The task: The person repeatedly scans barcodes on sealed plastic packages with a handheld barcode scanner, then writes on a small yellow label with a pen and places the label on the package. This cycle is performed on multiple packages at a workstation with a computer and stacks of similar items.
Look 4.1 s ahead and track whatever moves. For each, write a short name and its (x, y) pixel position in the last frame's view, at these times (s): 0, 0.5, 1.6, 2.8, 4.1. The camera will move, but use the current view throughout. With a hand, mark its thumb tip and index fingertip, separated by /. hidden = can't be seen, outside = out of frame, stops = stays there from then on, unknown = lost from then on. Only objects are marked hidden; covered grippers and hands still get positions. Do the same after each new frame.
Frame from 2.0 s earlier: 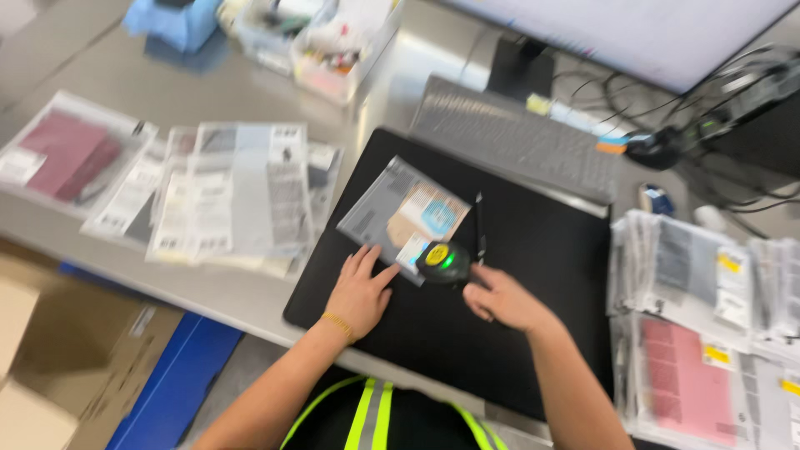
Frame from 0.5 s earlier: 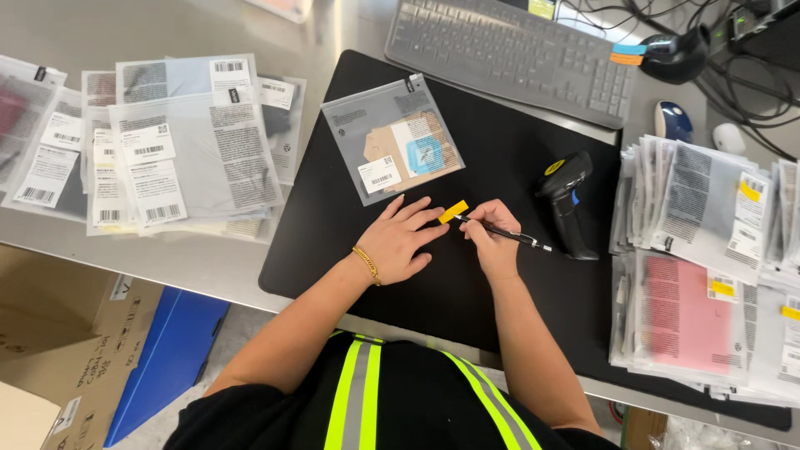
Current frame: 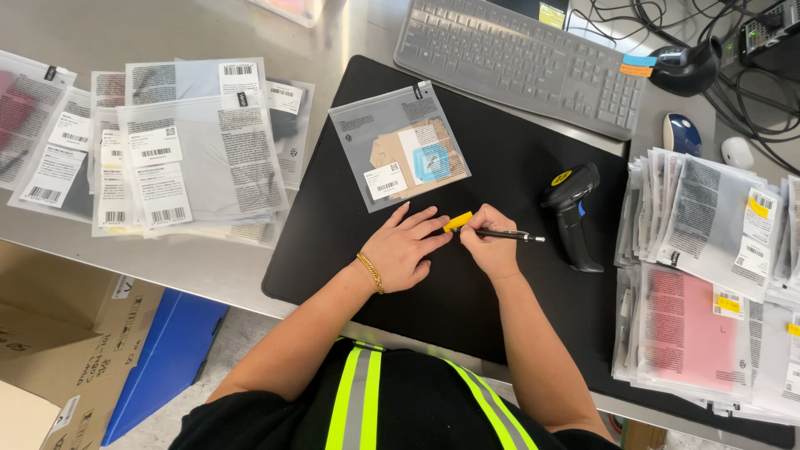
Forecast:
black pen: (505, 234) (506, 231) (508, 235) (508, 233) (477, 223)
right hand: (466, 224)/(474, 230) (468, 222)/(473, 227) (465, 227)/(469, 225) (470, 222)/(477, 228) (453, 200)/(470, 199)

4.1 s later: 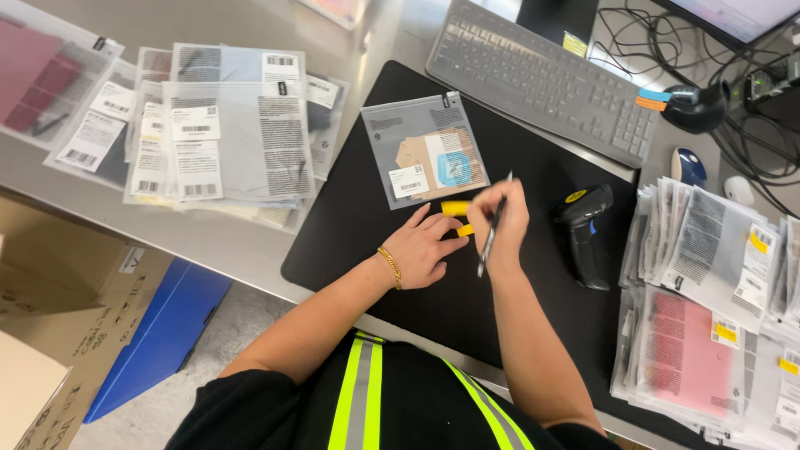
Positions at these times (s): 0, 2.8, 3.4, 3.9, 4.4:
black handheld barcode scanner: (585, 230) (585, 230) (584, 221) (425, 218) (562, 216)
black pen: (494, 225) hidden (579, 244) (455, 235) (549, 242)
clear package with pale grey item: (238, 143) (222, 161) (398, 139) (406, 146) (406, 146)
yellow sticky label pad: (465, 230) (474, 227) (474, 227) (462, 233) (450, 239)
left hand: (440, 269)/(464, 242) (302, 183)/(275, 145) (441, 115)/(427, 109) (331, 214)/(331, 204) (438, 286)/(461, 253)

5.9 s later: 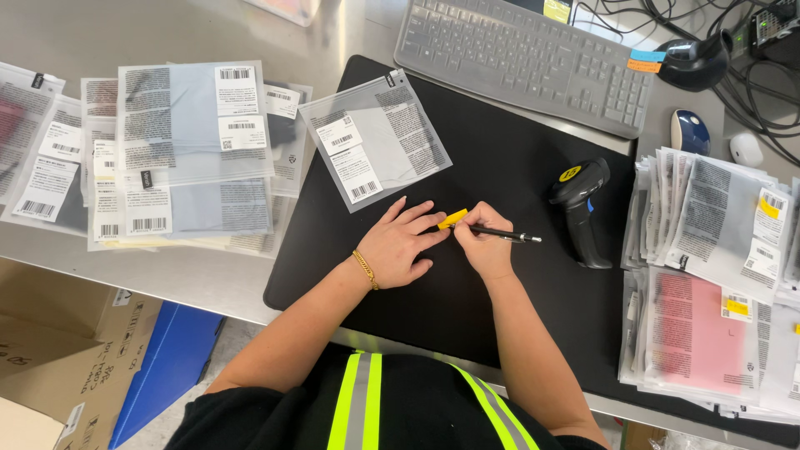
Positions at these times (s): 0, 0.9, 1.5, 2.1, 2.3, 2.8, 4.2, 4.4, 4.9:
black pen: (502, 234) (507, 229) (516, 223) (514, 224) (514, 222) (516, 233) (465, 246) (514, 243) (392, 161)
yellow sticky label pad: (452, 219) (447, 222) (453, 215) (453, 216) (453, 215) (453, 217) (439, 225) stops
small yellow label: hidden hidden hidden hidden hidden hidden hidden (454, 222) (362, 177)
left hand: (426, 265)/(447, 233) (422, 267)/(441, 236) (426, 260)/(446, 230) (427, 259)/(448, 230) (427, 260)/(448, 231) (427, 261)/(447, 231) (436, 235)/(464, 199) (433, 253)/(459, 213) (397, 223)/(370, 179)
right hand: (459, 221)/(465, 228) (466, 216)/(468, 218) (471, 213)/(477, 217) (469, 214)/(476, 218) (472, 212)/(479, 217) (486, 208)/(484, 204) (454, 221)/(469, 221) (458, 213)/(483, 211) (383, 162)/(398, 149)

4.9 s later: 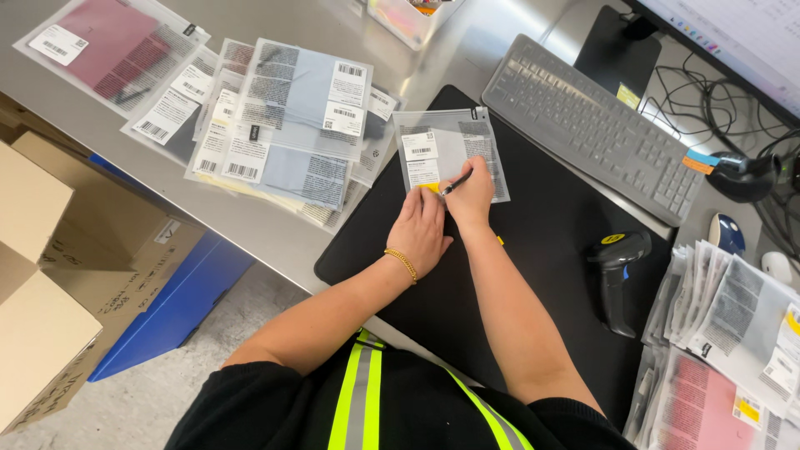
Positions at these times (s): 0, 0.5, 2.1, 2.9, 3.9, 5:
black handheld barcode scanner: (616, 275) (616, 275) (616, 275) (616, 275) (599, 257) (638, 257)
black pen: (459, 181) (475, 159) outside hidden (611, 292) (604, 324)
clear package with pale grey item: (451, 156) (442, 161) outside hidden hidden hidden
clear package with light blue item: (304, 100) (304, 100) (304, 100) (304, 100) (469, 164) (476, 165)
small yellow label: (429, 189) (418, 193) outside hidden hidden hidden
left hand: (450, 238)/(438, 192) (448, 249)/(445, 196) (529, 235)/(530, 217) (395, 188)/(374, 134) (403, 166)/(411, 162) (560, 329)/(600, 289)
right hand: (449, 180)/(468, 173) (469, 159)/(495, 148) outside unknown

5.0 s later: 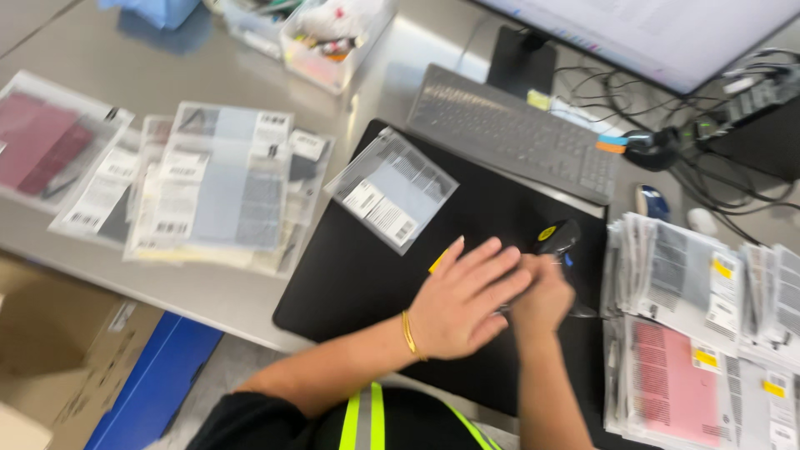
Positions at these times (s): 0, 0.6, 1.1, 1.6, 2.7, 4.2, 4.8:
black handheld barcode scanner: (558, 244) (561, 268) stops
black pen: (550, 311) (518, 300) (500, 280) (491, 277) (500, 275) stops
left hand: (495, 319)/(514, 274) (479, 323)/(488, 280) (436, 309)/(447, 278) stops
right hand: (525, 260)/(528, 274) (498, 256)/(486, 261) (464, 270)/(467, 271) (452, 271)/(458, 276) (460, 268)/(464, 273) stops

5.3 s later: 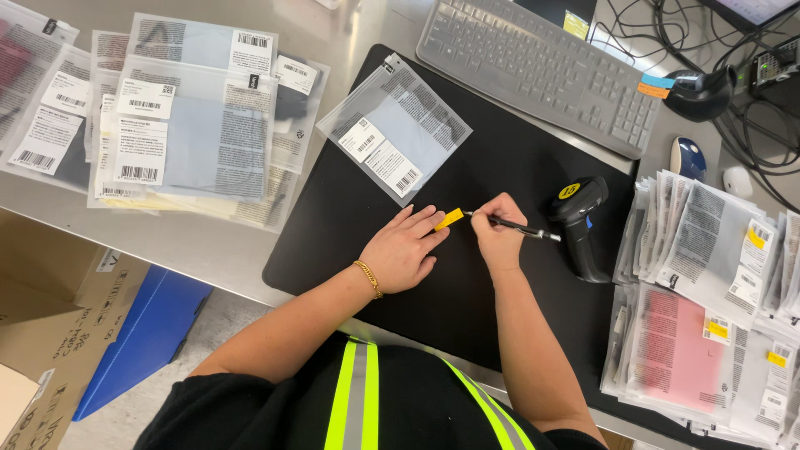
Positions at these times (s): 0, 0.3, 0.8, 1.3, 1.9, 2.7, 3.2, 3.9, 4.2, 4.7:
black pen: (515, 226) (502, 252) (496, 259) (478, 242) (461, 165) (456, 124) (465, 156) (664, 340) (739, 344) outside
clear package with light blue item: (394, 129) (394, 129) (394, 129) (394, 129) (394, 129) (385, 127) (395, 138) (538, 330) (624, 289) outside
yellow sticky label pad: (449, 219) (448, 220) (447, 220) (448, 215) (445, 217) (432, 229) stops
small yellow label: hidden hidden hidden (452, 212) (415, 171) (396, 166) (385, 176) (483, 326) (593, 236) outside
left hand: (431, 260)/(446, 232) (431, 260)/(444, 232) (431, 260)/(445, 232) (431, 250)/(443, 223) (429, 253)/(450, 222) (415, 219)/(406, 168) (367, 175)/(367, 169) (467, 304)/(484, 292) (469, 278)/(488, 213) (344, 210)/(331, 153)
right hand: (477, 210)/(481, 214) (479, 213)/(471, 206) (478, 216)/(471, 202) (458, 214)/(469, 214) (432, 169)/(448, 154) (438, 121)/(454, 100) (439, 148)/(463, 136) (611, 316)/(650, 294) (700, 293)/(726, 306) outside

